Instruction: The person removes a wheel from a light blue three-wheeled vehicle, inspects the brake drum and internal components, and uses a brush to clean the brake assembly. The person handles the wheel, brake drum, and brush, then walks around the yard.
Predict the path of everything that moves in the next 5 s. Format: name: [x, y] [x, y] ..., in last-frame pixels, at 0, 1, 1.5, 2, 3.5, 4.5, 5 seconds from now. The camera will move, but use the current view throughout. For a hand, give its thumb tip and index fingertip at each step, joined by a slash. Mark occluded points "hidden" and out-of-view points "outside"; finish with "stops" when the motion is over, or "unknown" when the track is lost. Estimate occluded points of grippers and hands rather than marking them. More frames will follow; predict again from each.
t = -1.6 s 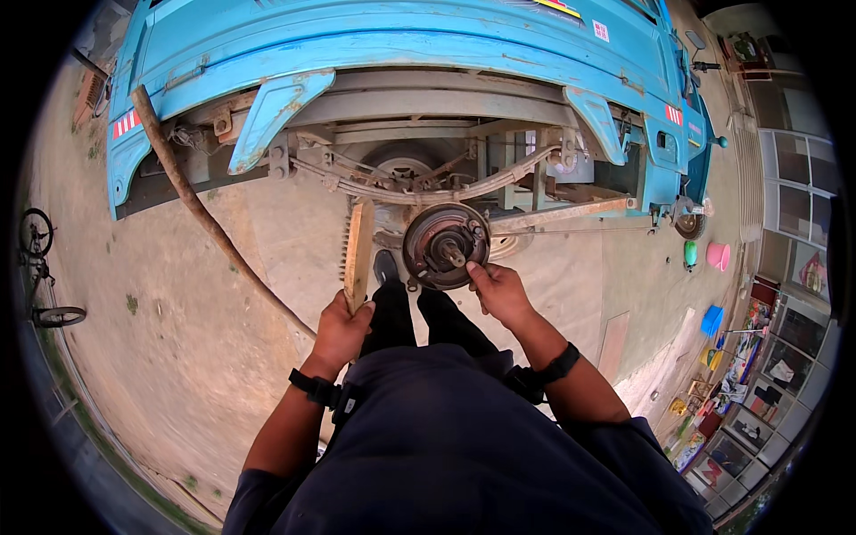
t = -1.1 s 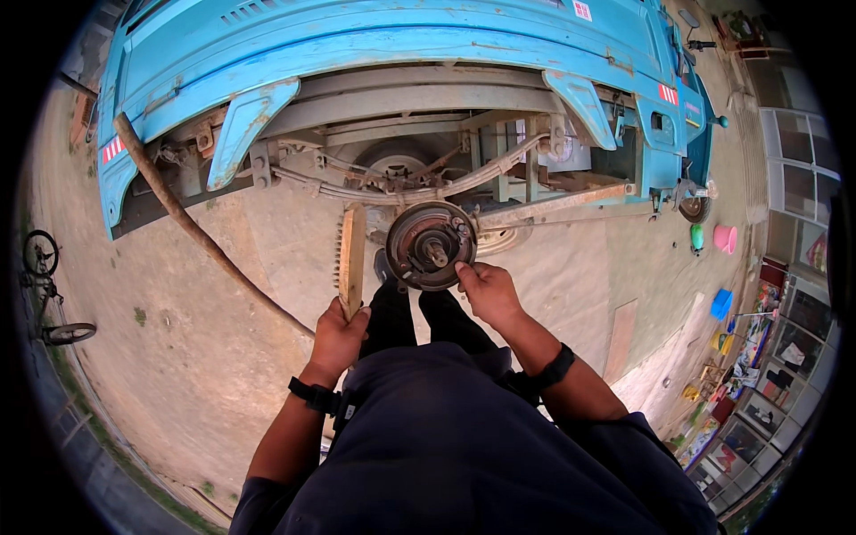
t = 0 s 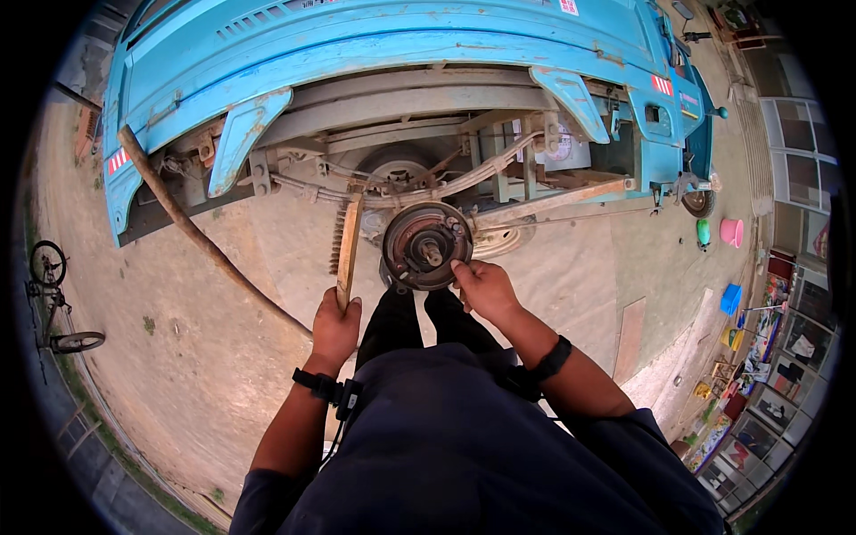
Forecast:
wooden-handled wire brush: [348, 247] hidden hidden hidden hidden [334, 286] [334, 286]
pair of curved brake shoes with springs: [428, 246] [430, 246] [430, 247] [435, 242] [442, 267] [539, 315] [556, 355]
left hand: [354, 301]/[344, 296] [395, 234]/[393, 215] [395, 236]/[393, 218] [402, 263]/[397, 241] [421, 280]/[418, 270] [521, 347]/[525, 336] [527, 366]/[528, 354]
right hand: [454, 261]/[458, 287] [452, 260]/[458, 282] [452, 263]/[461, 282] [466, 255]/[458, 277] [450, 270]/[451, 267] [548, 311]/[531, 308] [569, 352]/[551, 348]

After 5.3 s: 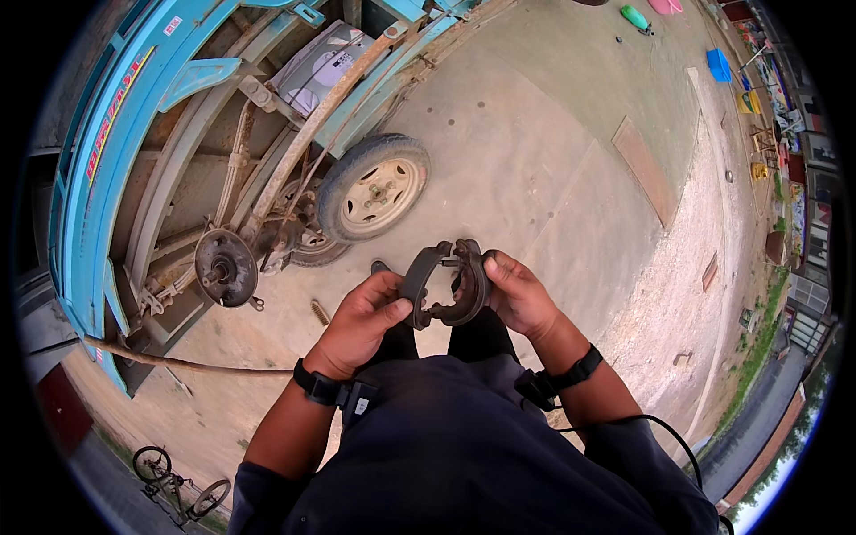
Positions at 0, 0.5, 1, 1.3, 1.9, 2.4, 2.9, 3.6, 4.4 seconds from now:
pair of curved brake shoes with springs: [445, 284] [585, 241] [608, 241] [589, 244] [543, 230] [554, 236] [554, 236] [554, 236] hidden
left hand: [410, 304]/[414, 287] [548, 235]/[547, 236] [532, 215]/[523, 217] [478, 199]/[471, 202] [423, 207]/[410, 206] [455, 208]/[442, 205] [555, 217]/[541, 209] [610, 201]/[595, 191] [654, 82]/[643, 80]
right hand: [488, 261]/[471, 268] [592, 240]/[583, 240] [599, 243]/[603, 249] [583, 248]/[588, 254] [539, 234]/[540, 236] [566, 273]/[570, 274] [597, 341]/[593, 340] [620, 343]/[613, 342] [701, 227]/[695, 229]

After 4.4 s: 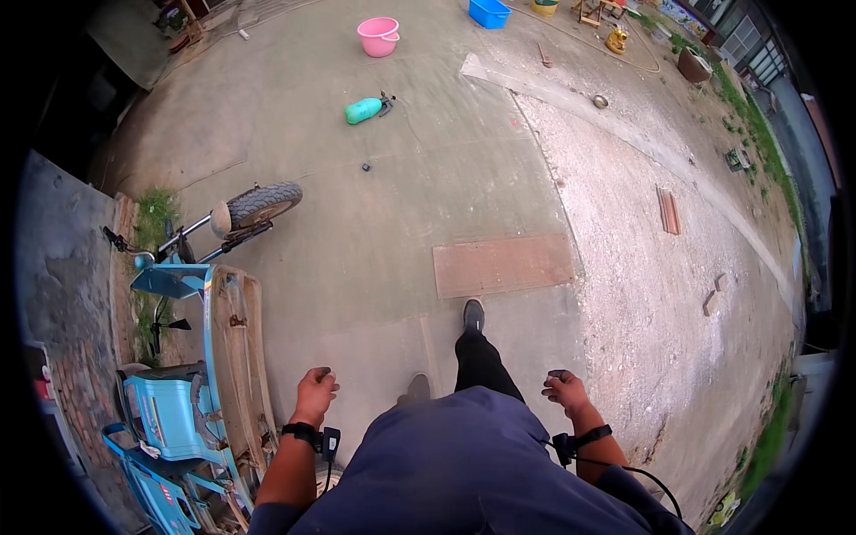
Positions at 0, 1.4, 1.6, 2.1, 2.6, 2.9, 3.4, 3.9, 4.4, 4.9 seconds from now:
left hand: [332, 374]/[331, 370] [287, 111]/[286, 119] [287, 101]/[286, 110] [266, 93]/[266, 102] [234, 67]/[235, 74] [229, 62]/[229, 68] [221, 51]/[222, 58] [205, 49]/[206, 55] [205, 43]/[206, 49] [204, 40]/[204, 45]
right hand: [550, 378]/[549, 375] [450, 74]/[452, 80] [420, 41]/[421, 46] [365, 32]/[368, 37] [327, 14]/[330, 19] [311, 14]/[314, 17] [281, 7]/[283, 9] [260, 6]/[262, 8] [238, 10]/[239, 12] [241, 9]/[243, 11]

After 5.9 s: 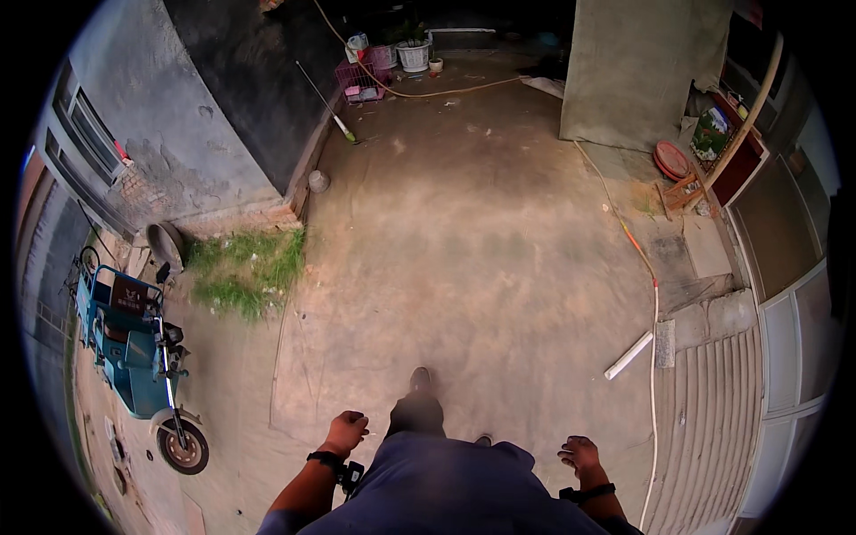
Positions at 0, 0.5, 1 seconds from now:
left hand: [366, 419]/[364, 418] [326, 311]/[326, 313] [319, 236]/[319, 242]
right hand: [570, 441]/[568, 439] [523, 317]/[523, 321] [477, 189]/[479, 192]

